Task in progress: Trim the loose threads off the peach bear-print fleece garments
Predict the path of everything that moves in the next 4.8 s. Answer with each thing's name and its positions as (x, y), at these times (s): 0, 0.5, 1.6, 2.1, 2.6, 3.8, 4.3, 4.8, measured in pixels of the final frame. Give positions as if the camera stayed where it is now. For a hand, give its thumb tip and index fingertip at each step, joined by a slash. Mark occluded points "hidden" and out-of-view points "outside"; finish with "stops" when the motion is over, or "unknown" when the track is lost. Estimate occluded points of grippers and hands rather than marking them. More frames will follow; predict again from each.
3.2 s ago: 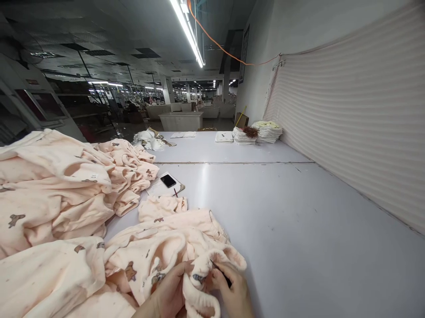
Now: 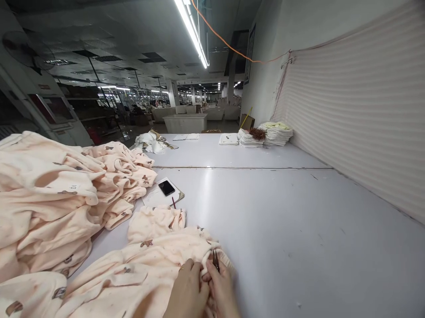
peach bear-print fleece garment: (153, 269) (154, 272) (155, 268) (157, 272) (152, 280) (152, 281) (155, 269) (152, 266)
black thread snips: (216, 261) (212, 274) (200, 288) (214, 310) (207, 304) (195, 307) (206, 277) (214, 256)
left hand: (201, 284)/(206, 279) (191, 270)/(200, 266) (181, 291)/(180, 283) unknown
right hand: (207, 257)/(206, 264) (205, 274)/(204, 272) (196, 286)/(189, 279) (203, 298)/(204, 304) (206, 308)/(200, 296) (189, 306)/(188, 309) (213, 244)/(215, 243) (204, 252)/(204, 256)

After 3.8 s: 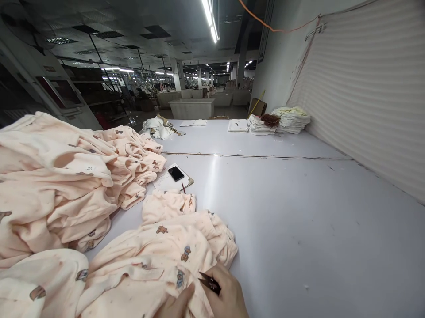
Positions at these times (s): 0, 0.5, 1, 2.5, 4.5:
peach bear-print fleece garment: (169, 258) (170, 247) (167, 245) (167, 258) (160, 260)
black thread snips: (210, 283) (219, 257) (225, 239) (219, 250) (213, 254)
right hand: (204, 282)/(204, 284) (224, 228)/(226, 227) (216, 235)/(215, 238) (212, 249)/(213, 256) (215, 261)/(207, 248)

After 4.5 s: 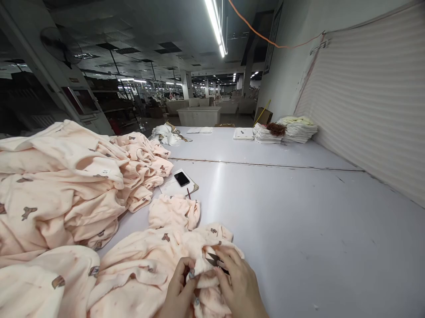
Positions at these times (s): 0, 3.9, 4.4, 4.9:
black thread snips: (217, 261) (225, 250) (228, 268) (228, 261)
right hand: (219, 269)/(212, 254) (223, 252)/(222, 244) (218, 265)/(219, 261) (223, 254)/(220, 272)

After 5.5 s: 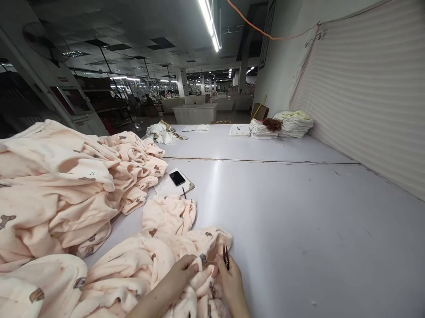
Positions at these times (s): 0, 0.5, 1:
black thread snips: (226, 257) (213, 272) (211, 253)
left hand: (202, 264)/(203, 269) (191, 274)/(196, 265) (193, 281)/(193, 279)
right hand: (216, 254)/(214, 263) (207, 270)/(202, 268) (213, 259)/(207, 258)

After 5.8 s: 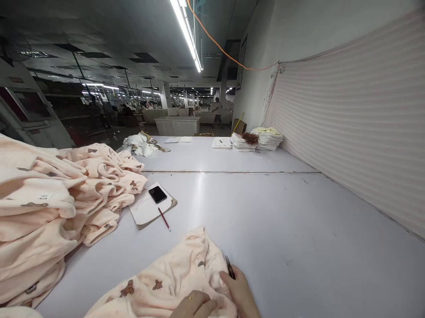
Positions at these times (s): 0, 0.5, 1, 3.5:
peach bear-print fleece garment: (176, 281) (154, 299) (152, 299) (146, 307)
black thread snips: (230, 268) (219, 271) (213, 283) hidden
right hand: (221, 271)/(220, 273) (210, 269)/(204, 274) (205, 284)/(206, 282) unknown

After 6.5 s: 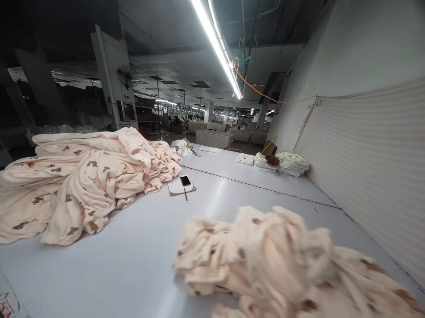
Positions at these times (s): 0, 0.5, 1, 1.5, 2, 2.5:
black thread snips: hidden hidden (152, 199) (170, 189) (171, 191) (171, 192)
red pencil: (186, 194) (186, 194) (186, 194) (182, 181) stops

